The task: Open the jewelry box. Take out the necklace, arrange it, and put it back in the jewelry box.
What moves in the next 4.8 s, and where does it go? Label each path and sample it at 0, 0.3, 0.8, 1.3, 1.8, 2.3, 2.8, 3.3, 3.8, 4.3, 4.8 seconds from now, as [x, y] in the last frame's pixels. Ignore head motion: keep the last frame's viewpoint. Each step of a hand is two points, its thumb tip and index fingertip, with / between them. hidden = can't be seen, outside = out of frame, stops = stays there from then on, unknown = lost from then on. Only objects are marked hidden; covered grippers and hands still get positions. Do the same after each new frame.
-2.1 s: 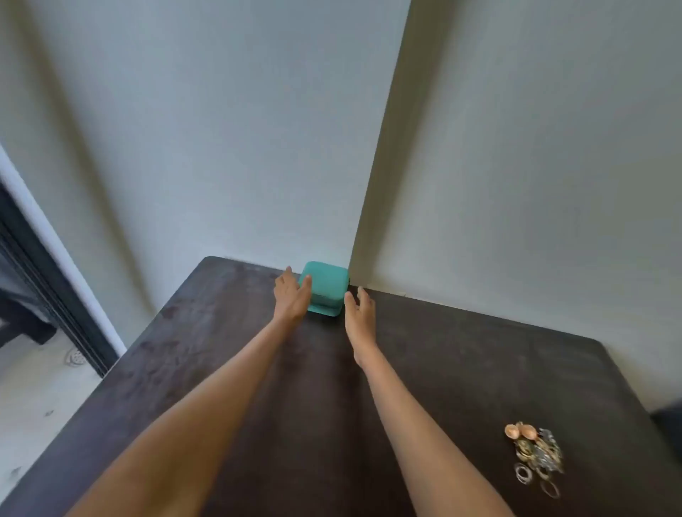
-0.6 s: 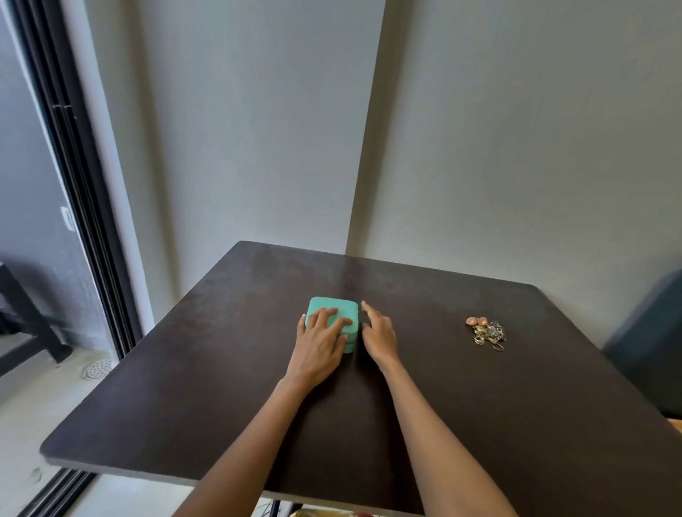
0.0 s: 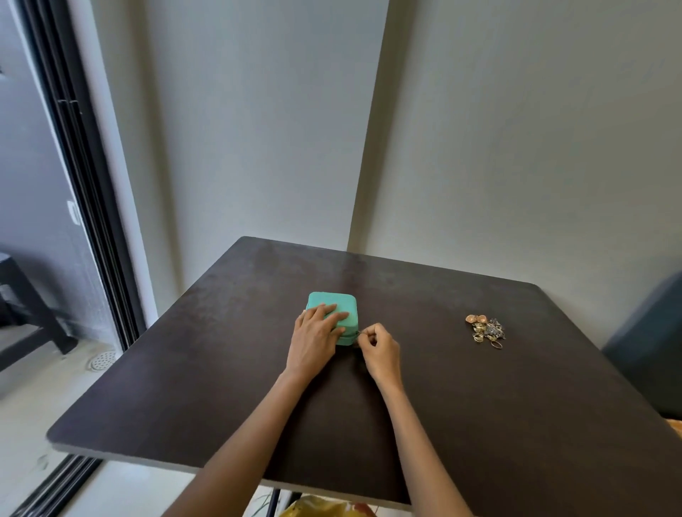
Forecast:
teal jewelry box: [334, 317] [337, 317] [336, 322] [333, 324] [323, 318] [323, 313] [324, 315] [321, 312] [322, 306] [309, 314] [293, 321]
left hand: [341, 325]/[341, 307] [341, 328]/[338, 325] [325, 364]/[328, 351] [333, 342]/[333, 338] [286, 314]/[286, 312] [304, 291]/[308, 292] [317, 330]/[306, 293] [307, 262]/[314, 279] [300, 272]/[299, 276] [292, 292]/[287, 285] [282, 304]/[286, 292]
right hand: [362, 337]/[360, 342] [342, 342]/[341, 347] [333, 339]/[334, 353] [351, 318]/[368, 320] [334, 312]/[346, 304] [336, 309]/[344, 300] [324, 341]/[347, 296] [322, 344]/[344, 299] [327, 338]/[341, 304] [314, 341]/[323, 332] [302, 333]/[311, 335]

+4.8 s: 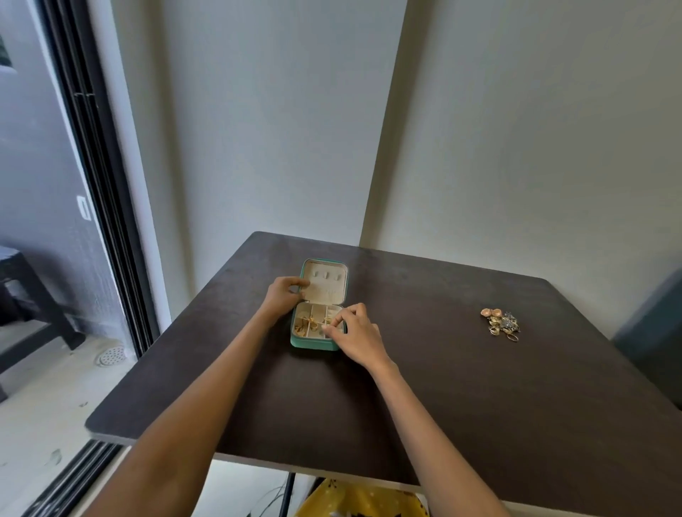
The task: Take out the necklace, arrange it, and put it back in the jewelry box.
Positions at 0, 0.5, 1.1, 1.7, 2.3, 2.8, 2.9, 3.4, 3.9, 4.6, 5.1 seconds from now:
gold chain necklace: [303, 326] [305, 322] [318, 289] [333, 243] [337, 243] [355, 211] [356, 205] [352, 216] [346, 235] [345, 242] [356, 297]
short chain with dark charms: hidden hidden hidden [301, 325] [311, 303] [320, 284] [324, 280] [325, 245] [330, 265] [332, 262] [324, 245]
left hand: [302, 296]/[306, 284] [312, 298]/[317, 294] [331, 264]/[338, 257] [325, 276]/[331, 271] [326, 297]/[318, 293] [333, 251]/[331, 251] [335, 230]/[333, 232] [338, 205]/[336, 204] [342, 216]/[340, 214] [344, 212]/[342, 218] [334, 201]/[335, 207]
right hand: [326, 324]/[334, 327] [329, 315]/[330, 314] [340, 245]/[337, 248] [353, 195]/[350, 189] [353, 187]/[349, 180] [364, 160]/[357, 152] [367, 158]/[356, 148] [352, 190]/[345, 191] [350, 218]/[346, 223] [344, 246]/[344, 244] [347, 271]/[345, 281]

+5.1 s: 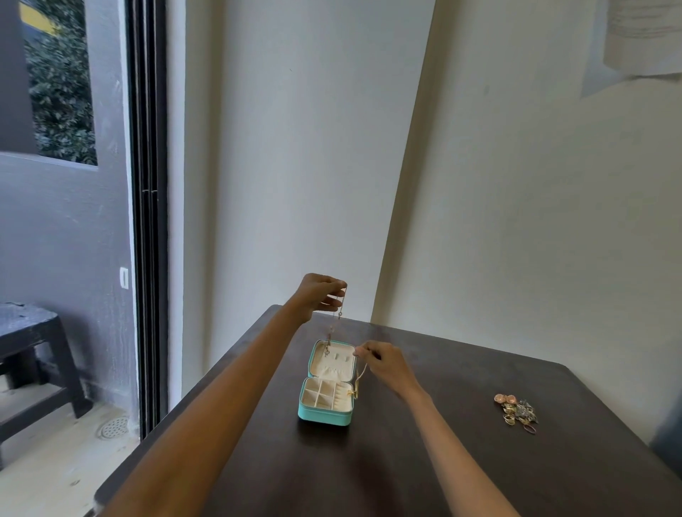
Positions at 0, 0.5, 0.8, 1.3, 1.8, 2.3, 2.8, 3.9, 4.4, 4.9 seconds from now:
gold chain necklace: [360, 376] [363, 368] [353, 350] [338, 365] [364, 359] [383, 347] [386, 341] [449, 427] [443, 411] [444, 403]
short chain with dark charms: [335, 324] [324, 368] [319, 394] stops
left hand: [345, 284]/[345, 289] [327, 322]/[328, 323] [336, 365]/[337, 373] [335, 340]/[340, 348] [366, 294]/[371, 296] [375, 286]/[377, 288] [396, 298]/[401, 303] [437, 381]/[434, 375] [424, 366]/[430, 363] [432, 367]/[436, 368]
right hand: [356, 349]/[354, 359] [369, 330]/[359, 337] [360, 318]/[351, 325] [343, 325]/[342, 329] [370, 295]/[368, 286] [402, 307]/[399, 305] [408, 277]/[404, 282] [449, 368]/[443, 372] [433, 361]/[430, 362] [467, 411]/[445, 409]

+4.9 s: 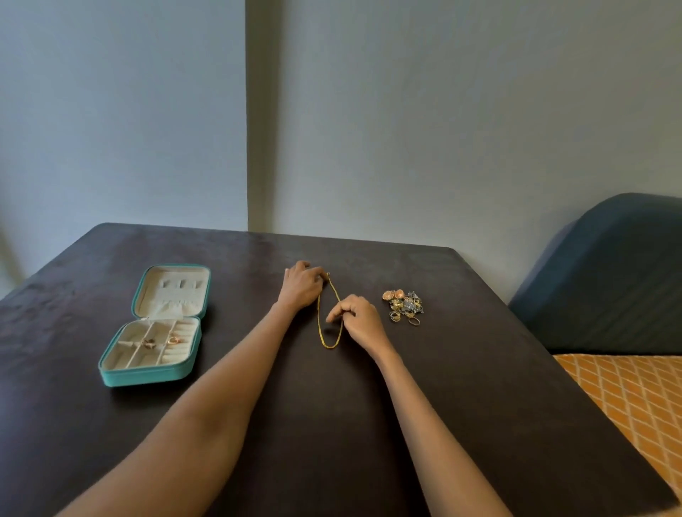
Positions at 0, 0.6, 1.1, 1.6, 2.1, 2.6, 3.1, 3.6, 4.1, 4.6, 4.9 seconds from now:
gold chain necklace: [329, 314] [330, 296] [333, 298] [335, 300] [334, 301] [335, 302] [331, 300] [330, 300] [269, 348] stops
thin silver necklace: hidden hidden hidden hidden hidden hidden hidden hidden hidden [152, 349] [158, 323]
short chain with dark charms: [149, 344] [149, 344] [149, 344] [149, 344] [149, 344] [149, 344] [149, 344] [149, 344] [149, 344] [140, 344] [132, 343]
left hand: [317, 277]/[323, 276] [317, 261]/[325, 262] [321, 263]/[327, 263] [325, 262]/[325, 262] [329, 270]/[328, 266] [324, 268]/[329, 268] [324, 267]/[329, 264] [326, 269]/[326, 257] [199, 276]/[206, 265] [129, 341]/[141, 334] [127, 320]/[139, 313]
right hand: [351, 320]/[326, 323] [353, 322]/[331, 327] [351, 321]/[334, 326] [341, 326]/[339, 330] [331, 352]/[333, 330] [334, 355]/[335, 334] [333, 354]/[333, 332] [332, 353]/[337, 319] [213, 297]/[217, 293] [151, 344]/[158, 335] [160, 306]/[167, 316]

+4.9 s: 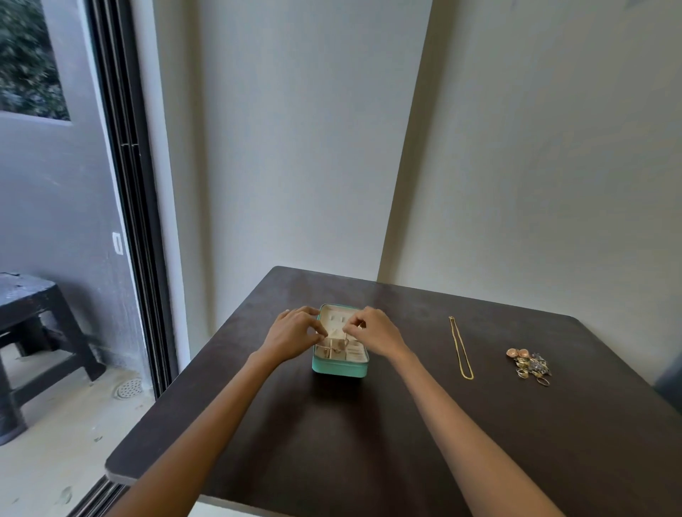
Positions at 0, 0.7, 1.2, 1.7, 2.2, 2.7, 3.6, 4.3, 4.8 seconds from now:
thin silver necklace: [342, 339] [350, 284] [359, 256] [360, 243] [367, 272] [369, 314] [369, 317] [368, 277] [367, 273]
short chain with dark charms: [334, 350] [334, 344] [352, 327] [345, 309] [348, 277] [351, 248] [350, 273] [335, 340] [325, 359]
left hand: [324, 333]/[328, 330] [333, 300]/[339, 300] [338, 328]/[341, 314] [339, 288]/[344, 291] [348, 235]/[351, 238] [343, 201]/[346, 204] [344, 213]/[348, 217] [351, 285]/[352, 290] [342, 333]/[343, 335]
right hand: [345, 327]/[347, 335] [363, 235]/[360, 240] [371, 182]/[368, 188] [379, 169]/[375, 174] [372, 224]/[368, 229] [361, 294]/[360, 301] [366, 286]/[364, 293] [369, 232]/[368, 236] [364, 231]/[362, 237]

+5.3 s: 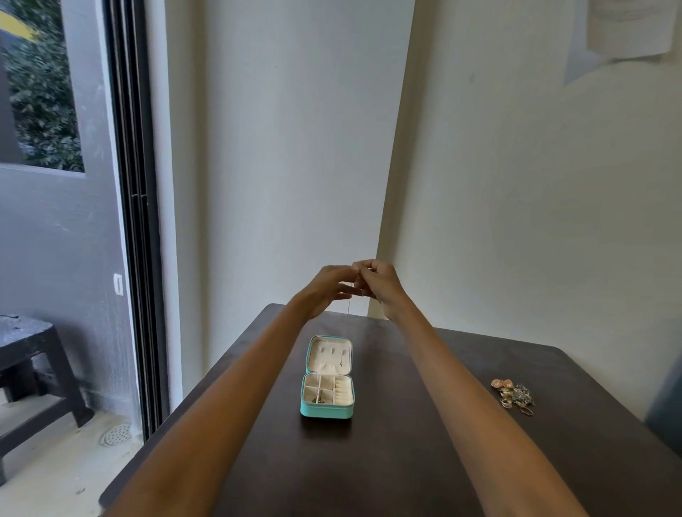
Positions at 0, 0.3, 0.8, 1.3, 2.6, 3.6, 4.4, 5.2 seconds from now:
thin silver necklace: [355, 308] [363, 324] [391, 304] [396, 298] [407, 360] [418, 367] [417, 370] [418, 364]
left hand: [360, 271]/[367, 278] [367, 265]/[367, 267] [367, 289]/[364, 296] [350, 296]/[349, 299] [393, 340]/[394, 340] [404, 344]/[403, 342] stops
right hand: [357, 265]/[354, 268] [371, 259]/[367, 272] [411, 255]/[405, 261] [443, 298]/[438, 303] [401, 394]/[397, 383] [405, 416]/[407, 391] [409, 419]/[412, 393] [410, 414]/[414, 386]

